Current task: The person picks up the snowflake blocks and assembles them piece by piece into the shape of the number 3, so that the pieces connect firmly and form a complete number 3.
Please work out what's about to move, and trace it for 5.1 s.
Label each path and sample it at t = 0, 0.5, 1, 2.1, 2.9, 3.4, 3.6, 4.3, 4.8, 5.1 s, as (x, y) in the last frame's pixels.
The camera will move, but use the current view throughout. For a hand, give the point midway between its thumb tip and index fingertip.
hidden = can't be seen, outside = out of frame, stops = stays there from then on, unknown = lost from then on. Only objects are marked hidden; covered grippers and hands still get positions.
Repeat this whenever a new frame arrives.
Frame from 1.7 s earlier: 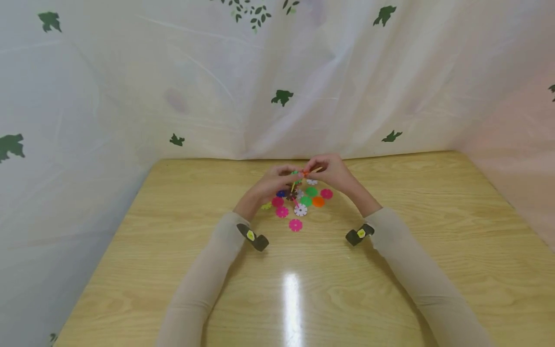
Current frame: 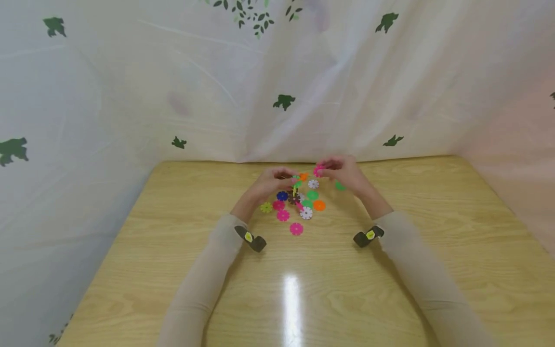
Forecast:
pink snowflake block: (319, 171) (315, 168) (313, 171) (313, 174) (305, 177) (302, 176) (298, 173) stops
orange snowflake block: (319, 205) (319, 205) (319, 205) (319, 205) (319, 205) (319, 205) (319, 205) (321, 203) (320, 180) (314, 171)
right hand: (318, 171) (315, 167) (313, 168) (313, 170) (307, 175) (316, 185) (322, 200) (323, 204) (320, 180) (314, 169)

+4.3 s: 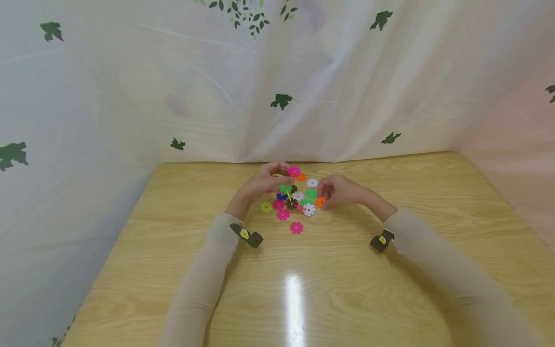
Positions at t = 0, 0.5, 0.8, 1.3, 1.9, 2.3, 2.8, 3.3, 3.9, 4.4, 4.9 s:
orange snowflake block: (320, 201) (318, 179) (313, 170) (309, 169) (308, 171) (307, 171) (304, 175) stops
right hand: (322, 203) (319, 179) (312, 168) (311, 169) (309, 170) (309, 170) (307, 172) stops

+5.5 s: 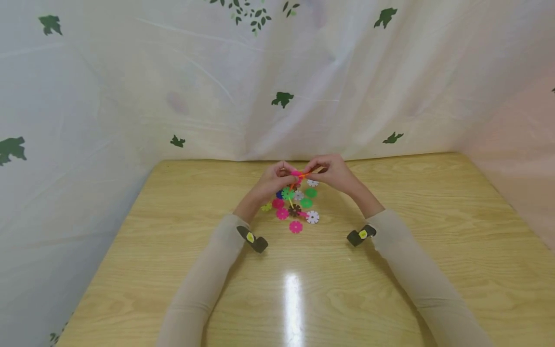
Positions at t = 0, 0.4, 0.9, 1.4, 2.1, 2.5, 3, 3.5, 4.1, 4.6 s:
green snowflake block: hidden (341, 184) (341, 184) (341, 184) (339, 183) (334, 184) (320, 182) (313, 175) (313, 169) (312, 169)
right hand: (305, 174) (310, 174) (330, 176) (338, 179) (338, 184) (332, 186) (319, 181) (315, 173) (316, 168) (314, 169)

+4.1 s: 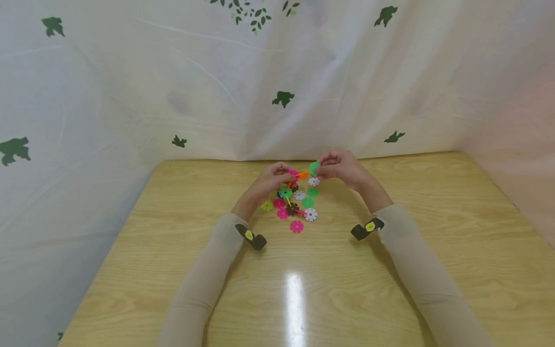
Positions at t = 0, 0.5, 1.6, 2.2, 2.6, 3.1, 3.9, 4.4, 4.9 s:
pink snowflake block: (293, 173) (293, 174) (293, 173) (293, 173) (293, 174) (292, 172) (292, 185) (291, 188) (289, 188)
green snowflake block: (314, 169) (313, 169) (311, 169) (310, 169) (310, 171) (307, 168) (305, 171) (301, 175) (299, 174)
right hand: (317, 168) (315, 168) (314, 166) (313, 166) (313, 167) (311, 164) (308, 167) (305, 170) (312, 169)

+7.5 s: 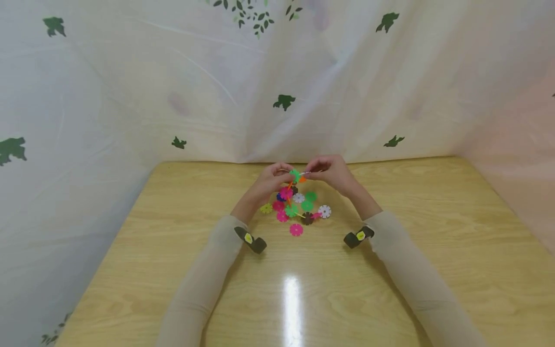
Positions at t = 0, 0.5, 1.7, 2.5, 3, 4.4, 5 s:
green snowflake block: (310, 197) (310, 197) (310, 197) (310, 197) (310, 197) (317, 190) (313, 182)
right hand: (305, 173) (306, 176) (303, 176) (314, 191) (310, 194) (316, 191) (313, 180)

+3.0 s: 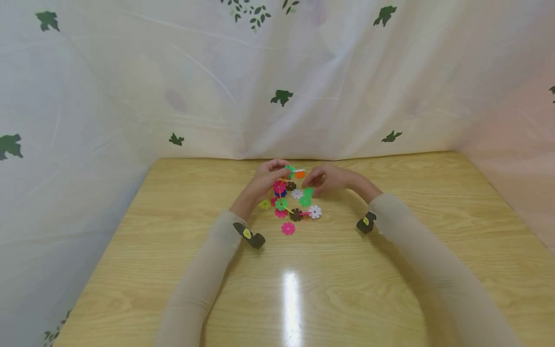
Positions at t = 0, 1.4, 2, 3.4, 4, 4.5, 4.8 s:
green snowflake block: (309, 193) (315, 186) (311, 178) (306, 169) stops
right hand: (309, 190) (314, 187) (311, 176) (308, 166) stops

